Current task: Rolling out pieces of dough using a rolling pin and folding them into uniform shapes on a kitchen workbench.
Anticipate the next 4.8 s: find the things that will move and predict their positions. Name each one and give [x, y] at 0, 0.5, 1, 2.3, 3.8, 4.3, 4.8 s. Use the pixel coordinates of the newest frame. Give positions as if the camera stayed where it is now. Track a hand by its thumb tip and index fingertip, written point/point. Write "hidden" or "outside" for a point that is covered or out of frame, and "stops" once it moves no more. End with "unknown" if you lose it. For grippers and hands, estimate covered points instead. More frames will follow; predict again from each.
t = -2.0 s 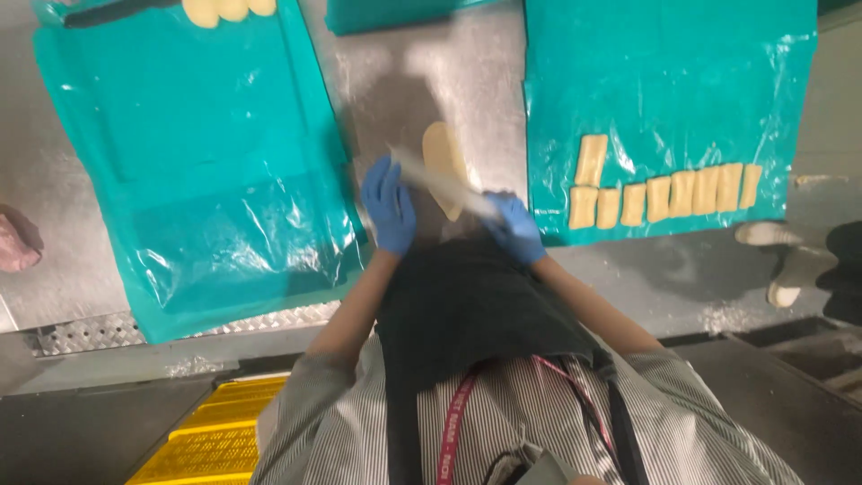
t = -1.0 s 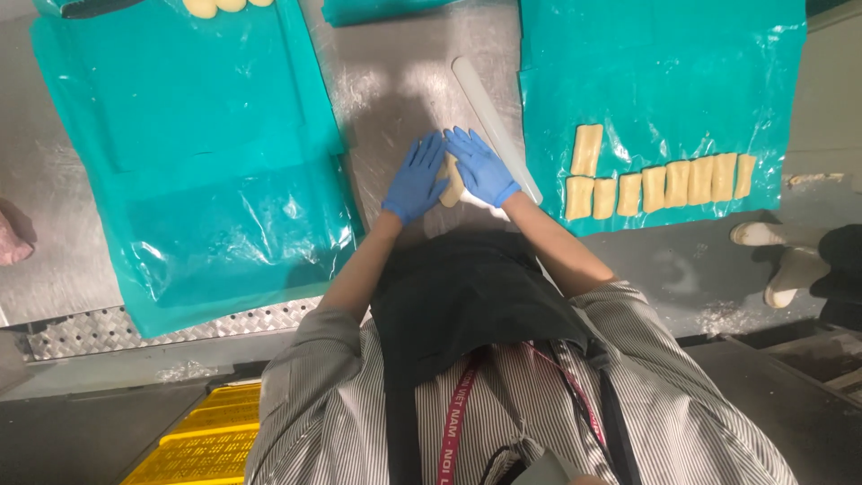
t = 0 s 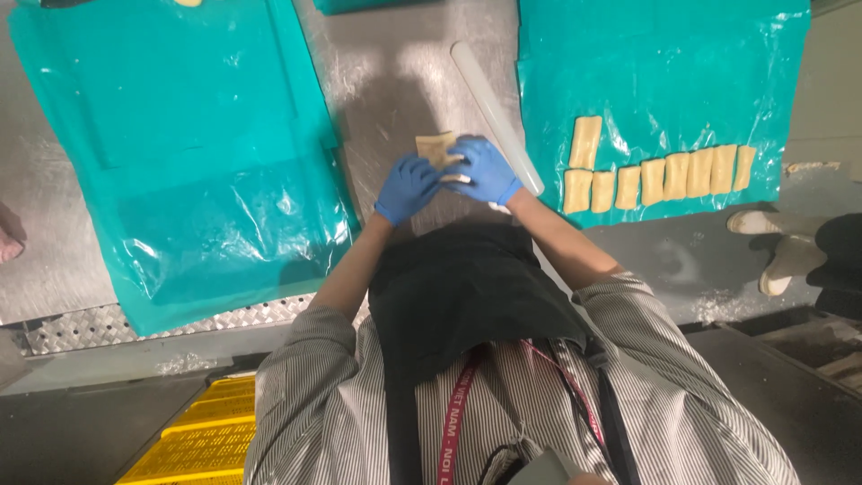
white rolling pin: [496, 117] [496, 117] [496, 117] [496, 117] [394, 187] [451, 135] [427, 126]
pale dough piece: [436, 151] [444, 154] [444, 152] [586, 147] [604, 154] stops
pale dough piece: [189, 1] [189, 1] [189, 1] [189, 1] [189, 1] [189, 1] [162, 3]
left hand: [440, 188]/[441, 174] [446, 172]/[428, 136] [441, 161]/[423, 124] [585, 144]/[589, 127] [383, 148]/[353, 146] [229, 23]/outside [229, 3]/outside
right hand: [446, 189]/[442, 180] [451, 176]/[452, 158] [449, 158]/[448, 134] [585, 158]/[599, 149] [595, 139]/[609, 126] [426, 174]/[421, 136] [300, 139]/[283, 108]

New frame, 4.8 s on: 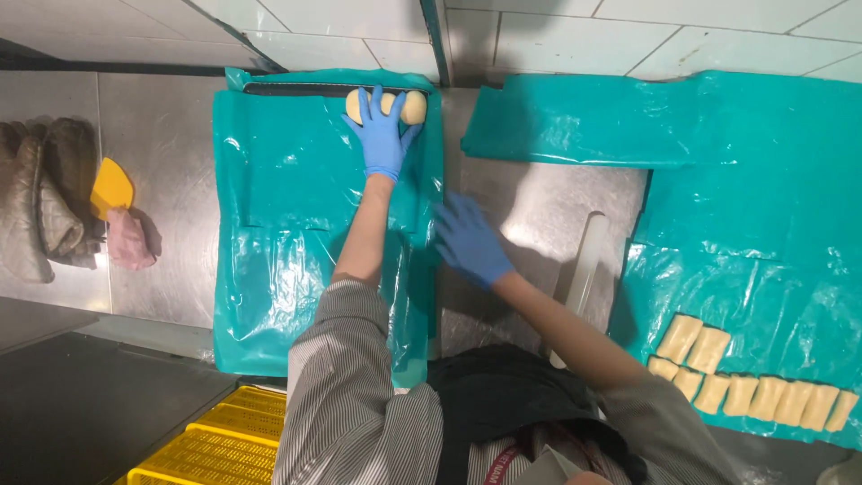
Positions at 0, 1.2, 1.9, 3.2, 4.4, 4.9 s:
white rolling pin: [579, 286] [579, 286] [557, 290] [556, 299] [615, 323] [617, 305]
pale dough piece: [414, 106] [439, 249] [650, 293] [552, 308] [570, 319] [572, 310]
pale dough piece: [388, 105] [414, 244] [427, 313] stops
pale dough piece: [358, 105] [388, 221] [415, 292] stops
left hand: [418, 127]/[402, 94] [387, 231]/[401, 219] [538, 304]/[523, 267] [521, 298]/[524, 278] [533, 287]/[523, 249] [538, 238]/[532, 203]
right hand: [438, 248]/[435, 220] [451, 266]/[458, 243] [650, 318]/[683, 291] [556, 312]/[559, 288] [578, 295]/[594, 267] [577, 292]/[566, 265]

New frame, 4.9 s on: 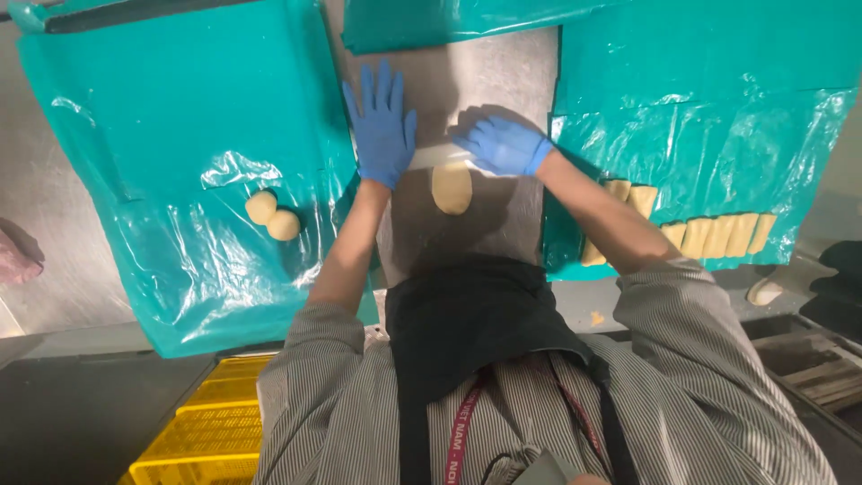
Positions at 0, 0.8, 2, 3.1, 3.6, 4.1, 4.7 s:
white rolling pin: [439, 156] [455, 199] [436, 163] [453, 225] stops
pale dough piece: [451, 186] [451, 186] [451, 186] [452, 210] [450, 217] [450, 200] [447, 195]
left hand: [414, 111]/[396, 70] [427, 183]/[398, 148] [408, 99]/[403, 74] [442, 179]/[442, 155] [451, 243]/[441, 169] [453, 213]/[431, 156] [445, 202]/[427, 146]
right hand: [473, 161]/[453, 134] [470, 187]/[487, 147] [469, 98]/[465, 82] [459, 175]/[453, 146] [458, 227]/[453, 167] [456, 210]/[456, 153] [453, 204]/[452, 150]

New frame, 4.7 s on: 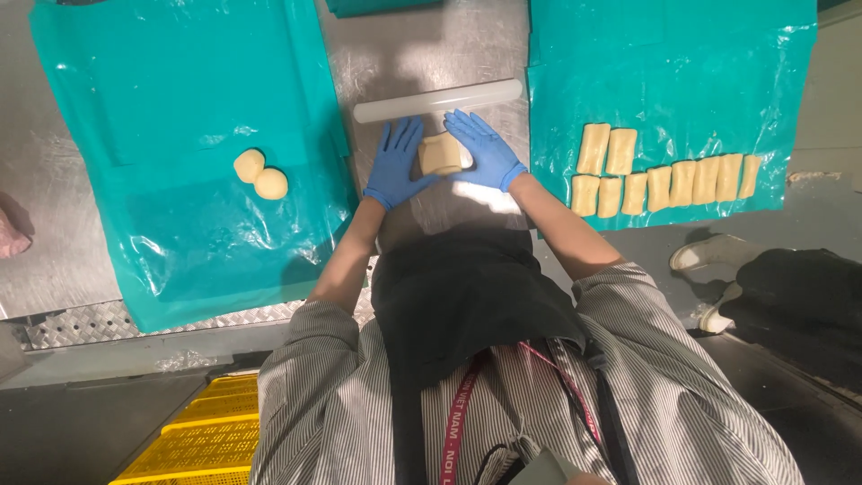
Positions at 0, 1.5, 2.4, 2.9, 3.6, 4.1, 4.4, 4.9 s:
pale dough piece: [439, 155] [439, 153] [492, 150] [506, 151] [513, 153] [517, 154] [517, 151] [550, 139]
left hand: [439, 176]/[420, 120] [437, 165]/[426, 148] [482, 145]/[481, 133] [492, 145]/[494, 132] [502, 162]/[504, 135] [501, 158]/[504, 131] [500, 155]/[504, 134] [499, 161]/[493, 123]
right hand: [447, 176]/[444, 120] [443, 162]/[436, 143] [494, 152]/[500, 137] [508, 149]/[510, 134] [515, 152]/[519, 139] [515, 154]/[522, 138] [521, 150]/[518, 135] [549, 140]/[555, 142]

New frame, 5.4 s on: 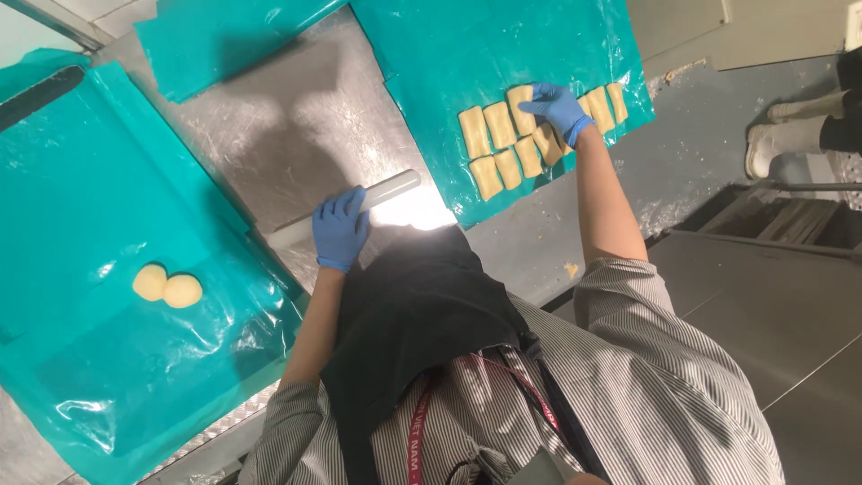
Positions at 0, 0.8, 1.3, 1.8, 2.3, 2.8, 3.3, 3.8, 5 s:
white rolling pin: [345, 210] [342, 209] [315, 225] [309, 223] [312, 219] [328, 173] [332, 130] [323, 171] [291, 161]
pale dough piece: [523, 109] [519, 109] [495, 126] stops
pale dough piece: [182, 291] [182, 291] [182, 291] [158, 295] [189, 303] [332, 206] [332, 190] [343, 194] [343, 194]
left hand: [366, 213]/[362, 188] [364, 210]/[358, 186] [347, 218]/[336, 194] [160, 282]/[130, 308] [187, 300]/[139, 290] [341, 211]/[317, 199] [333, 213]/[319, 196] [290, 193]/[285, 170] [261, 127]/[220, 97]
right hand: [520, 104]/[522, 93] [519, 110]/[525, 91] [480, 97]/[478, 72] [346, 221]/[322, 199] [346, 219]/[323, 197] [355, 187]/[339, 161] [345, 203]/[328, 186] [357, 181]/[338, 154] [338, 155]/[305, 142]

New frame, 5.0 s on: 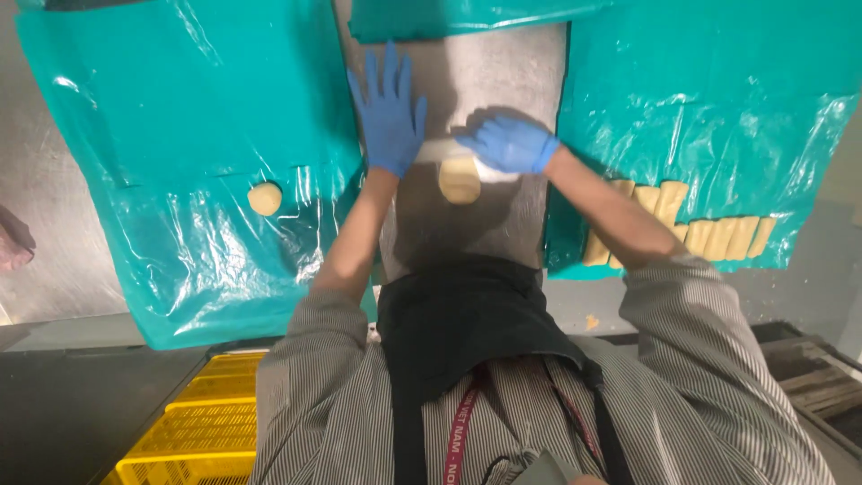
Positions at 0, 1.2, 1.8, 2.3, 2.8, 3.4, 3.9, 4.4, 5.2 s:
white rolling pin: [444, 150] [460, 242] [457, 129] stops
pale dough piece: [459, 178] [459, 178] [459, 178] [463, 228] [455, 200] [455, 194] [451, 193] [453, 190] [474, 182]
left hand: [424, 99]/[403, 56] [430, 250]/[426, 223] [422, 146]/[422, 115] [452, 208]/[454, 177] [454, 260]/[450, 202] [456, 219]/[436, 156] [451, 217]/[438, 163] [446, 206]/[445, 175] [469, 180]/[470, 164]
right hand: [479, 156]/[457, 131] [482, 249]/[484, 231] [477, 144]/[472, 116] [468, 201]/[460, 168] [458, 258]/[462, 198] [457, 224]/[465, 162] [459, 214]/[455, 165] [450, 206]/[447, 174] [497, 187]/[506, 173]

